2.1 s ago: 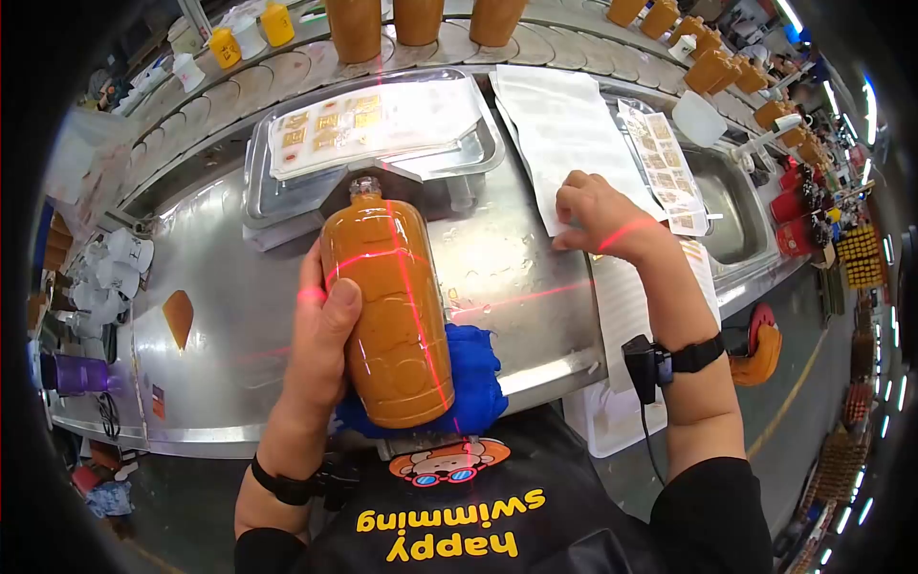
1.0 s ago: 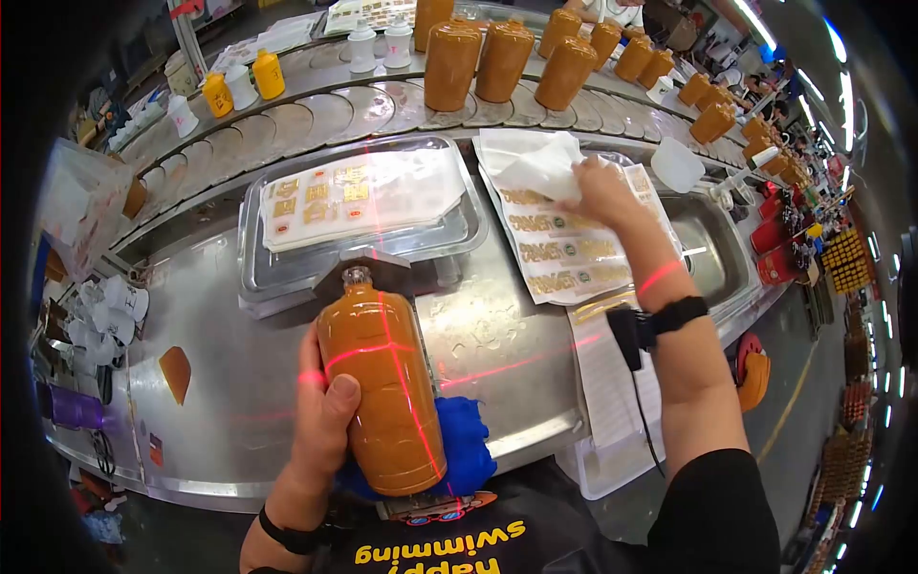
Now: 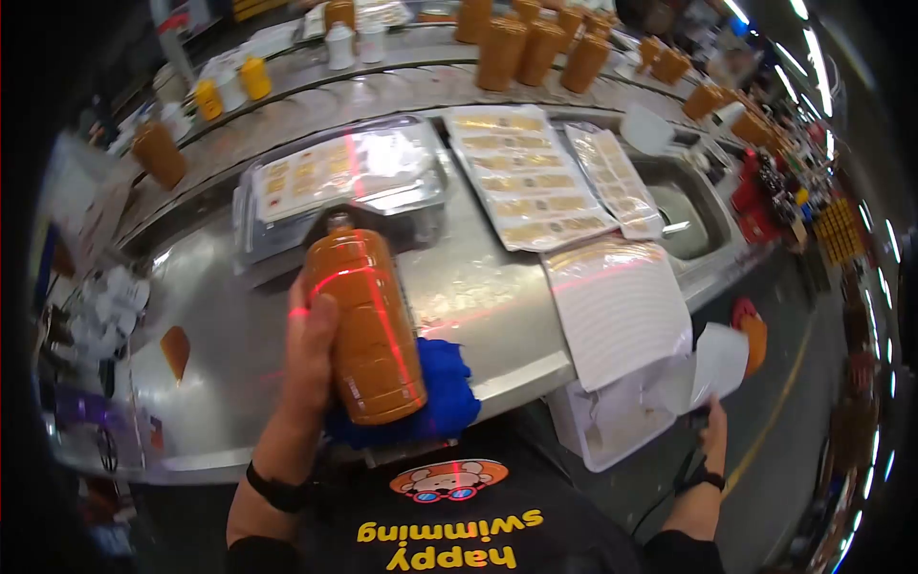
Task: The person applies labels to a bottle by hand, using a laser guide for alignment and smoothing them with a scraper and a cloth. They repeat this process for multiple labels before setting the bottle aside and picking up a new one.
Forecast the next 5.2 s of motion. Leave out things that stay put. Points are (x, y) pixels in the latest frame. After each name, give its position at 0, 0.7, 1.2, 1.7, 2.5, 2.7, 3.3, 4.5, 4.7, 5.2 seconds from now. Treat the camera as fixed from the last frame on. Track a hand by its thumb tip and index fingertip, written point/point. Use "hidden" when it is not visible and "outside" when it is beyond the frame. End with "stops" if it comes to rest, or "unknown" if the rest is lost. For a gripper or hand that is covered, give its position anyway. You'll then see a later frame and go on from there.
brown ceramic bottle: (363, 323) (354, 321) (343, 313) (350, 314) (358, 320) (353, 328) (350, 326) (356, 322) stops
gold character label: (394, 154) (394, 154) (394, 154) (418, 138) (519, 131) (456, 174) (358, 299) stops
left hand: (325, 294)/(334, 259) (313, 308)/(311, 268) (308, 305)/(316, 261) (311, 302)/(316, 262) (319, 294)/(333, 262) (312, 297)/(336, 261) (364, 335)/(302, 274) stops
right hand: (717, 392)/(708, 396) (386, 174)/(345, 186) (441, 138)/(424, 131) (435, 120)/(442, 119) (535, 126)/(544, 121) (488, 166)/(504, 154) (356, 273)/(364, 260) (361, 273)/(375, 257) stops

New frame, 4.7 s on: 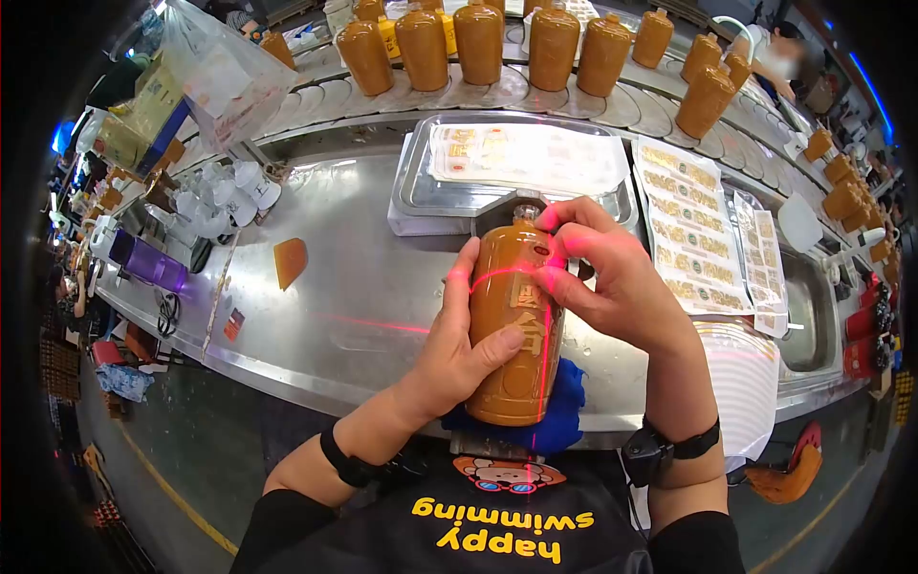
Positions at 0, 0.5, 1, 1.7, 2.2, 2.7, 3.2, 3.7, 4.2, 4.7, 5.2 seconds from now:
dark green scraper: (585, 268) (583, 266) (582, 267) (579, 282) (580, 281) (581, 272) (580, 272) (579, 265) (578, 263) (607, 259) (517, 404)
left hand: (520, 329)/(477, 243) (522, 331)/(474, 246) (522, 334)/(475, 247) (517, 267)/(494, 224) (522, 261)/(504, 221) (517, 250)/(505, 229) (514, 256)/(538, 216) (517, 238)/(522, 198) (519, 231)/(524, 197) (520, 327)/(550, 276) (449, 335)/(455, 269)
right hand: (541, 277)/(557, 265) (537, 276)/(559, 266) (541, 275)/(558, 261) (543, 286)/(560, 242) (544, 286)/(558, 242) (545, 269)/(555, 239) (552, 275)/(555, 246) (546, 260)/(554, 244) (542, 256)/(552, 242) (584, 267)/(590, 235) (534, 366)/(515, 352)

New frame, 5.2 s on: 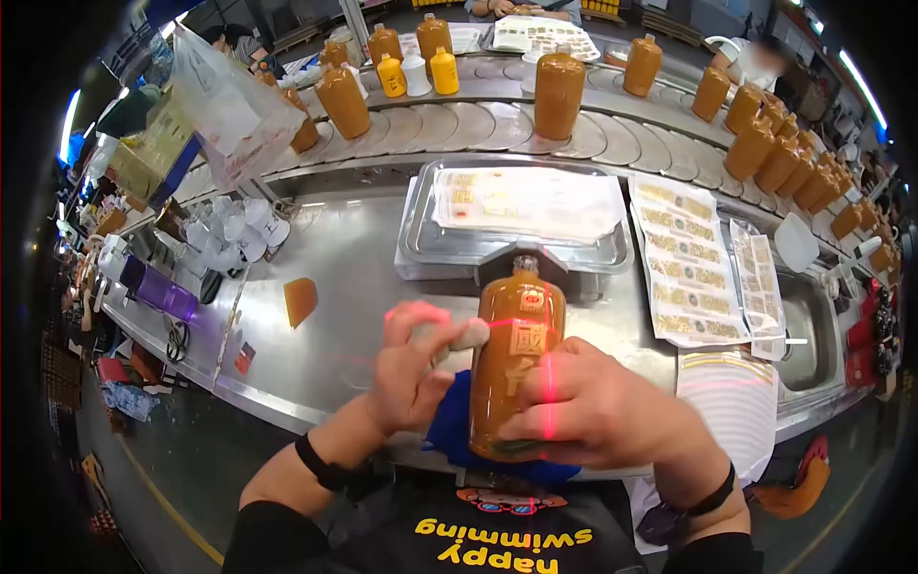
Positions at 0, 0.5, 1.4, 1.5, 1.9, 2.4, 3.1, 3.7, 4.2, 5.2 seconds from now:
brown ceramic bottle: (516, 362) (520, 368) (522, 372) (521, 374) (512, 372) (514, 370) (533, 351) (530, 352) (528, 360) (513, 371)
gold band label with green emblem: (674, 201) (674, 201) (674, 201) (674, 201) (674, 201) (674, 201) (674, 201) (682, 198) (686, 186) (514, 439)
dark green scraper: (519, 445) (620, 394) (571, 387) (578, 385) (521, 410) (626, 388) hidden hidden hidden (616, 422)
left hand: (458, 382)/(462, 321) (523, 425)/(562, 371) (510, 465)/(537, 414) (509, 462)/(537, 411) (466, 452)/(460, 392) (524, 403)/(550, 345) (524, 365)/(530, 315) (523, 363)/(532, 314) (524, 354)/(534, 303) (481, 430)/(475, 430)
right hand: (535, 409)/(518, 400) (614, 391)/(621, 380) (575, 370)/(569, 369) (581, 365)/(582, 358) (526, 421)/(523, 395) (622, 390)/(619, 355) (703, 216)/(725, 221) (707, 209)/(714, 213) (707, 171)/(713, 170) (593, 435)/(597, 436)

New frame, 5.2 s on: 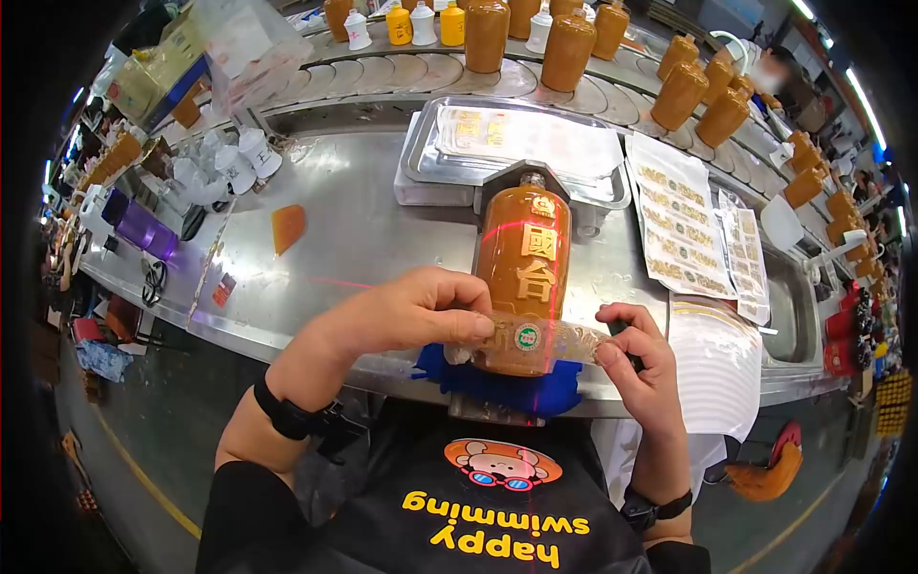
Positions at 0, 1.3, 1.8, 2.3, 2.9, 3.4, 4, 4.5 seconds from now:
dark green scraper: (622, 342) (613, 334) stops
left hand: (491, 332)/(482, 338) (490, 315)/(473, 325) stops
right hand: (600, 354)/(602, 357) (590, 341)/(589, 344) stops

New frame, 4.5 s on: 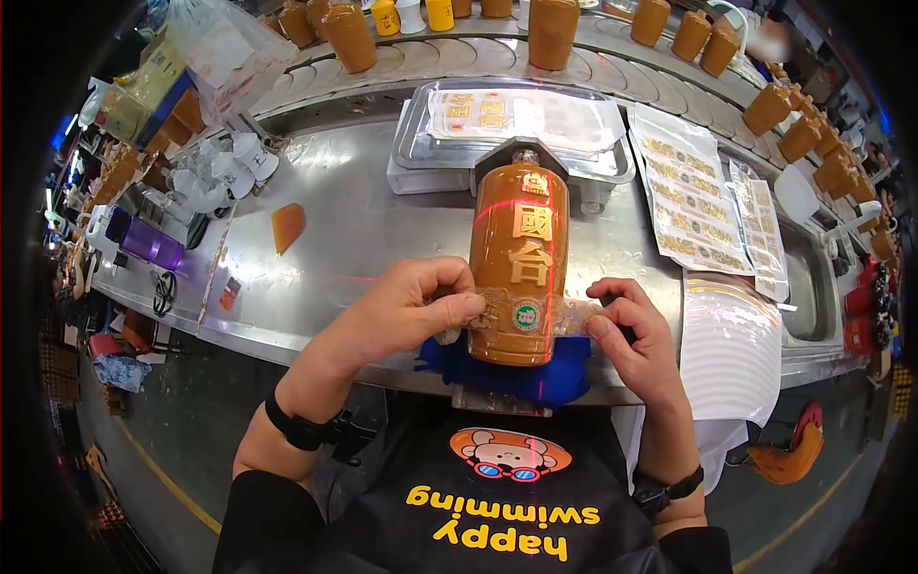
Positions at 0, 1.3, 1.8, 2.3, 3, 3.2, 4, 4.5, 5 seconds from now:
gold band label with green emblem: (526, 314) (529, 315) (527, 313) (524, 311) (498, 308) (505, 306) (487, 307) (491, 305) (490, 293)
dark green scraper: (617, 316) (624, 307) (634, 322) (581, 312) (583, 285) (584, 277) (555, 251) (561, 285) (573, 290)
left hand: (480, 306)/(463, 314) (477, 303)/(465, 315) (463, 300)/(453, 312) (454, 298)/(445, 304) (471, 348)/(451, 301) (470, 307)/(453, 297) (450, 296)/(436, 299) (448, 292)/(438, 299) (443, 291)/(440, 300)
right hand: (592, 325)/(590, 324) (606, 327)/(610, 336) (602, 319)/(602, 283) (540, 372)/(529, 309) (549, 363)/(554, 294) (560, 329)/(544, 275) (521, 303)/(522, 288) (511, 305)/(541, 279) (533, 294)/(544, 279)

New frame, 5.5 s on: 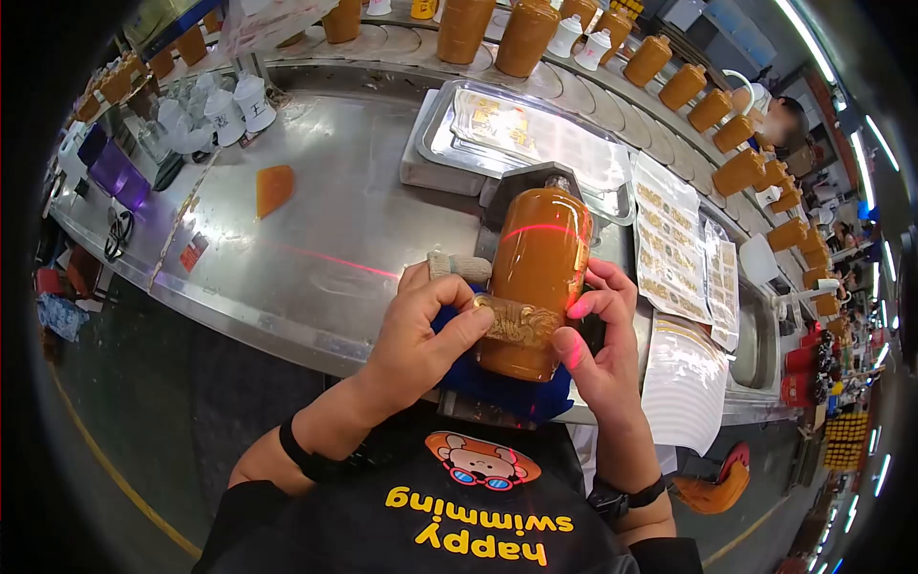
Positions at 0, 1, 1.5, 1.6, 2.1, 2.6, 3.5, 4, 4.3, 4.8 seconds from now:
gold character label: (582, 255) hidden hidden hidden (545, 253) (516, 247) (513, 249) (514, 249) (513, 249) (522, 248)
gold band label with green emblem: (521, 323) (520, 323) (522, 324) (521, 322) (527, 328) (531, 329) (546, 332) (541, 330) (536, 329) (547, 329)
dark green scraper: (591, 330) (590, 330) (591, 330) (591, 331) (602, 337) (609, 348) (614, 348) (610, 348) (607, 346) (615, 332)
left hand: (483, 317)/(467, 320) (470, 318)/(462, 295) (488, 376)/(479, 302) (488, 374)/(481, 298) (520, 377)/(509, 276) (519, 374)/(493, 259) (543, 314)/(503, 235) (541, 313)/(501, 232) (546, 330)/(499, 235) (534, 382)/(570, 333)
right hand: (550, 336)/(573, 314) (552, 328)/(575, 309) (554, 328)/(574, 314) (556, 328)/(574, 315) (575, 329)/(579, 322) (578, 342)/(582, 338) (585, 339)/(587, 342) (582, 337)/(583, 340) (577, 337)/(581, 340) (606, 326)/(615, 296)

